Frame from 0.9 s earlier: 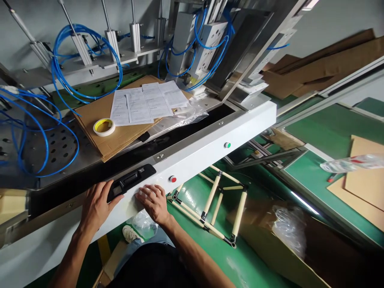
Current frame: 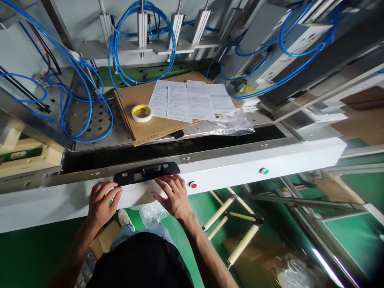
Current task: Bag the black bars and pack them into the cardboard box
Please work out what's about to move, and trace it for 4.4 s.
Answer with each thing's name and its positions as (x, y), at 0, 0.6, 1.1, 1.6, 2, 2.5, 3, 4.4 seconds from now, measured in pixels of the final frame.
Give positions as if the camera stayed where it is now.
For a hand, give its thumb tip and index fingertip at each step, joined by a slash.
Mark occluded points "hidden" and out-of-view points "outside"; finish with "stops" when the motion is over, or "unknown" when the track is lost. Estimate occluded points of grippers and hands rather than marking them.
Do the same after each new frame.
left hand: (118, 189)/(121, 189) (116, 182)/(118, 183) (116, 181)/(117, 184) (117, 181)/(117, 184) (116, 180)/(117, 183) (140, 191)/(139, 173) (133, 187)/(139, 173) (137, 182)/(140, 171)
right hand: (158, 185)/(155, 179) (185, 172)/(176, 165) (184, 179)/(178, 168) (181, 166)/(176, 160) (169, 171)/(165, 164) (143, 171)/(143, 173) (186, 160)/(182, 156) (151, 172)/(151, 170)

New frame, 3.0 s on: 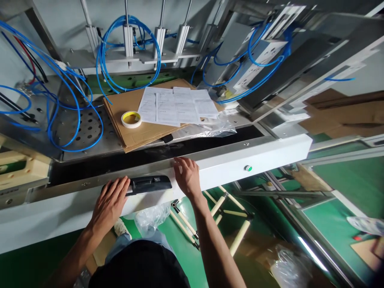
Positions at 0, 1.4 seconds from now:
right hand: (176, 163)/(172, 159) (143, 177)/(143, 175)

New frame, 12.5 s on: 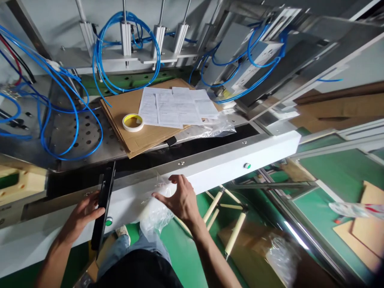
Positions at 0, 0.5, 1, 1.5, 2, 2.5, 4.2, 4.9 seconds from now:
black plastic bar with recess: (103, 208) (102, 209) (106, 200) (106, 189) (77, 208) (72, 225) outside outside
clear plastic bag: (153, 200) (148, 195) (153, 183) (143, 186) hidden hidden hidden hidden
left hand: (103, 205)/(104, 193) (102, 205)/(106, 194) (105, 199)/(105, 189) (107, 188)/(108, 179) (77, 204)/(80, 197) (68, 234)/(76, 218) outside outside
right hand: (156, 187)/(169, 178) (173, 175)/(170, 181) (171, 163)/(171, 168) (146, 190)/(148, 170) (148, 190)/(149, 167) (94, 234)/(95, 195) outside (13, 187)/(6, 165)

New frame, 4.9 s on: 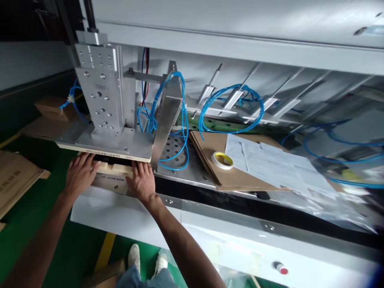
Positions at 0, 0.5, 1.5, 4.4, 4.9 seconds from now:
left hand: (99, 160)/(95, 151) (111, 227)/(112, 210) (183, 278)/(179, 257) outside outside
right hand: (127, 174)/(131, 157) (149, 277)/(145, 264) outside unknown

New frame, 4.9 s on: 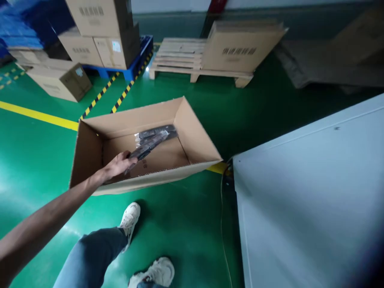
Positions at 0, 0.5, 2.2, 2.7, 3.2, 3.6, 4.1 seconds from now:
black bar in clear plastic wrap: (146, 149) outside outside hidden outside hidden hidden
left hand: (136, 157)/(132, 160) outside unknown

